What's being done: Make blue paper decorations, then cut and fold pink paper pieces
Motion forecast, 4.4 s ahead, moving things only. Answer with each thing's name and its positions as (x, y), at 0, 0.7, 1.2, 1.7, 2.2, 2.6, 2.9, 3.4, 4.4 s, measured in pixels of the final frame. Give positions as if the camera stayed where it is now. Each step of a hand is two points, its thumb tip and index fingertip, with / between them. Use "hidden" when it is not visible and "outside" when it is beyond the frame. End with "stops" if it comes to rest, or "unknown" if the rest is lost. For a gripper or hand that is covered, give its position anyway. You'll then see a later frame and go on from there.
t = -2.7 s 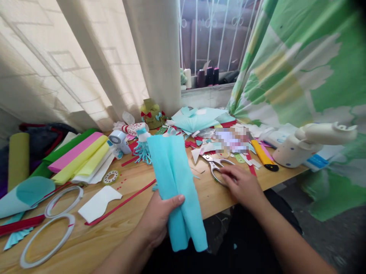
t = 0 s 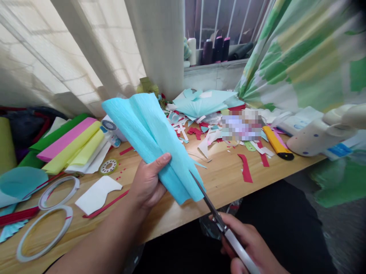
blue crepe paper sheet: (157, 145) (165, 149) (170, 151) (175, 159) (176, 158) (174, 160) (175, 163) (178, 163) (186, 175)
large silver scissors: (223, 227) (222, 217) (224, 217) (222, 215) (220, 211) (220, 215) (219, 218) (219, 210) (222, 209)
left hand: (173, 154)/(170, 143) (181, 161)/(177, 148) (185, 163)/(180, 152) (186, 166)/(181, 154) (191, 170)/(185, 162) (190, 172)/(187, 164) (191, 173)/(187, 164) (194, 178)/(186, 166) (198, 185)/(189, 170)
right hand: outside/(208, 218) (250, 273)/(210, 209) (250, 266)/(211, 209) (230, 252)/(208, 205) (227, 253)/(207, 206) (229, 259)/(208, 207) (231, 264)/(209, 207) (220, 245)/(208, 206) (225, 243)/(209, 208)

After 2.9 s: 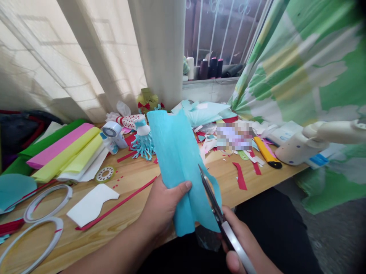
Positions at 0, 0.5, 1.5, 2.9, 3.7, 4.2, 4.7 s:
blue crepe paper sheet: (180, 170) (182, 170) (189, 180) (195, 189) (186, 179) (61, 147) (45, 165)
large silver scissors: (221, 221) (220, 212) (222, 208) hidden (232, 180) (235, 176) (253, 188)
long thin blue paper strip: hidden hidden hidden hidden hidden (215, 144) (215, 152)
left hand: (192, 180)/(188, 172) (195, 185)/(187, 174) (199, 192)/(190, 178) (204, 202)/(199, 186) (184, 194)/(179, 171) (73, 145)/(59, 134) (221, 158)/(212, 137)
right hand: (233, 268)/(208, 214) (221, 250)/(208, 214) (226, 247)/(208, 215) unknown

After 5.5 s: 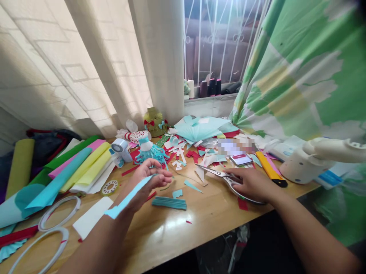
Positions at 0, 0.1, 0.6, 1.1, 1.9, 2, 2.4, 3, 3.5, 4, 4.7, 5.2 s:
large silver scissors: (230, 179) (225, 176) (218, 172) stops
long thin blue paper strip: (129, 197) (146, 186) (166, 180) (170, 179) (171, 219) (174, 225) (170, 222) (163, 214) (184, 191) (182, 197) (176, 194) (179, 190)
left hand: (166, 173)/(160, 168) (168, 175)/(162, 172) (163, 170)/(175, 166) (160, 167)/(172, 171) (184, 195)/(182, 220) (191, 206)/(186, 231) (187, 192)/(186, 210) (178, 183)/(182, 194) (185, 194)/(180, 199) (183, 194)/(180, 202) (180, 196)/(181, 192) (179, 191)/(178, 196)
right hand: (236, 185)/(225, 172) (231, 181)/(222, 169) (199, 178)/(197, 168) (186, 182)/(190, 190) (183, 192)/(181, 189) (184, 188)/(185, 187) (188, 178)/(191, 180) (197, 167)/(195, 166) (195, 177)/(193, 176) (185, 197)/(179, 193) (189, 191)/(185, 190) (198, 179)/(201, 184)

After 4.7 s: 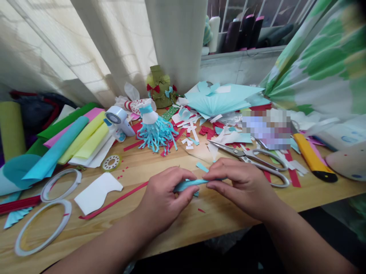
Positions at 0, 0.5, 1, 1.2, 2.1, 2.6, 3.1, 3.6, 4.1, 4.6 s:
long thin blue paper strip: (189, 184) (193, 179) (189, 174) (190, 178) (203, 172) (224, 158) (240, 151) (227, 167) (208, 156) (209, 162)
left hand: (195, 187)/(197, 182) (193, 180)/(192, 185) (191, 174)/(189, 181) (191, 174)/(189, 181) (198, 177)/(198, 192) (198, 182)/(201, 195) (202, 185)/(202, 192) (201, 183)/(212, 198) (194, 177)/(192, 188) (202, 185)/(201, 187)
right hand: (208, 183)/(202, 181) (221, 168)/(225, 174) (188, 183)/(190, 173) (191, 172)/(192, 175) (205, 159)/(210, 168) (231, 144)/(238, 156) (249, 138)/(256, 148) (235, 158)/(232, 158) (204, 168)/(200, 166) (201, 168)/(197, 171)

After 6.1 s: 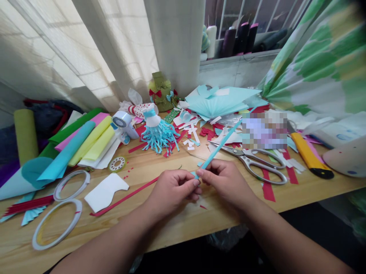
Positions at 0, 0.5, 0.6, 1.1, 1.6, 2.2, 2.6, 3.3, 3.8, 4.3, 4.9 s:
long thin blue paper strip: (211, 157) (212, 156) (211, 156) (214, 158) (213, 161) (212, 162) (206, 164) (214, 176) (210, 176) (208, 171) (206, 172)
left hand: (202, 182)/(201, 189) (202, 179)/(200, 187) (202, 179)/(200, 188) (204, 183)/(199, 190) (200, 181)/(199, 178) (203, 186)/(202, 185) (202, 180)/(198, 190) (205, 186)/(204, 196) (204, 190)/(205, 193) (200, 184)/(201, 191) (198, 181)/(200, 189)
right hand: (197, 172)/(202, 180) (199, 167)/(205, 177) (197, 171)/(201, 178) (203, 166)/(210, 173) (200, 171)/(203, 176) (202, 167)/(209, 173) (197, 174)/(198, 173) (216, 184)/(216, 177) (210, 175)/(212, 174) (203, 175)/(204, 175) (203, 182)/(202, 171)

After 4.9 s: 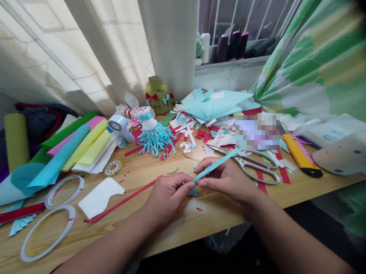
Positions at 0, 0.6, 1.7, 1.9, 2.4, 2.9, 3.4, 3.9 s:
long thin blue paper strip: (202, 174) (201, 170) (200, 174) (201, 172) (200, 174) (196, 173) (197, 176) (195, 179)
right hand: (198, 184)/(197, 173) (197, 174)/(197, 173) (203, 170)/(202, 172) (211, 163)/(209, 164) (226, 152)/(226, 156) (207, 158)/(212, 170) (220, 149)/(221, 155) (230, 138)/(229, 148)

